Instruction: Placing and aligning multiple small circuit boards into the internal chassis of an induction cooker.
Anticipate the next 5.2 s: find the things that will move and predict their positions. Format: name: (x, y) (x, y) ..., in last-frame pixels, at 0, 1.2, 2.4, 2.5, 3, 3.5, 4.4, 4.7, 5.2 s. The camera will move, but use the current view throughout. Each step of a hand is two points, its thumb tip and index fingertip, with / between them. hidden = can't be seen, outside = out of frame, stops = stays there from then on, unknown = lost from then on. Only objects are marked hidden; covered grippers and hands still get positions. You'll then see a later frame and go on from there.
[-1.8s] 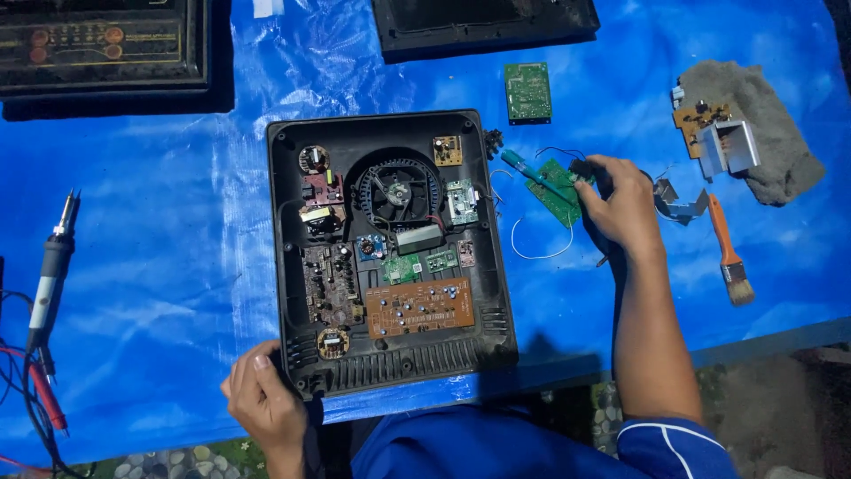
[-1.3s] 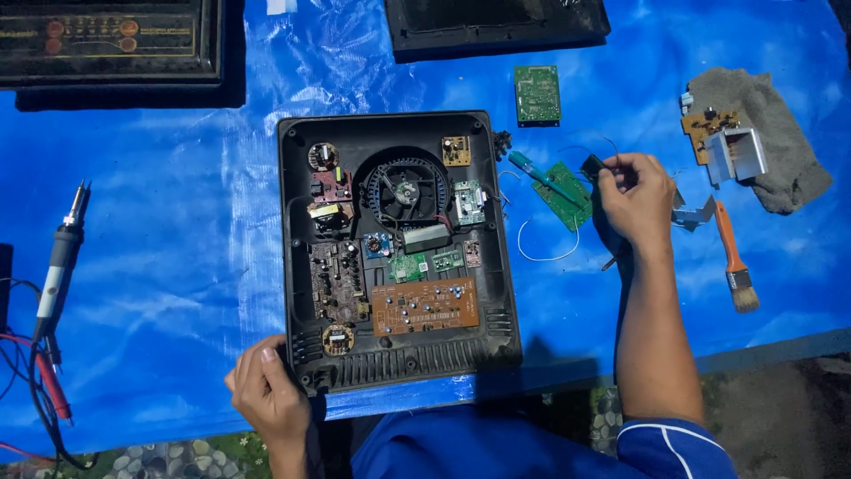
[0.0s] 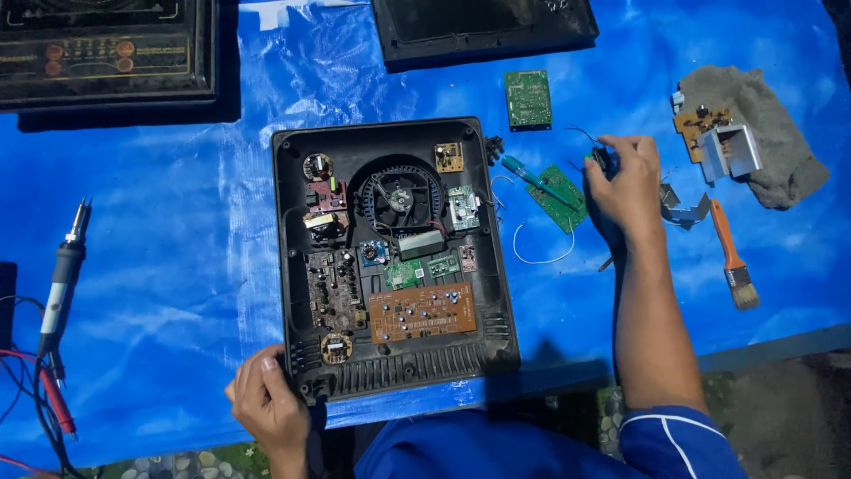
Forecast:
small green circuit board with black block: (604, 160) hidden (606, 161) (605, 161) (590, 122) (403, 124) (367, 152) (388, 146) (394, 147)
tan circuit board with green underside: (528, 98) (550, 112) stops
right hand: (589, 160)/(600, 138) (573, 135)/(571, 130) (600, 172)/(620, 146) (597, 172)/(616, 149) (583, 133)/(590, 109) (406, 135)/(408, 112) (362, 147)/(370, 142) (391, 143)/(394, 139) (401, 145)/(394, 135)

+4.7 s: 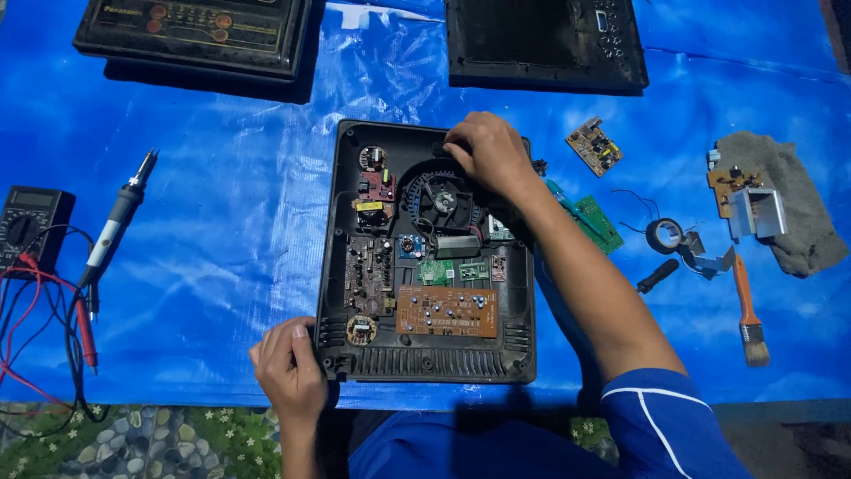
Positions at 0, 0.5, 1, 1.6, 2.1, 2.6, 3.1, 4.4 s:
left hand: (298, 330)/(318, 322) (298, 330)/(318, 323) (298, 330)/(317, 323) (300, 329)/(317, 323) (299, 328)/(317, 322) (298, 327)/(318, 322) (297, 326)/(316, 322) (277, 332)/(262, 317)
right hand: (448, 146)/(451, 143) (458, 149)/(453, 139) (479, 140)/(476, 129) (597, 171)/(602, 162) (512, 169)/(509, 159) (456, 166)/(455, 138) (490, 171)/(484, 153) (625, 190)/(628, 178)

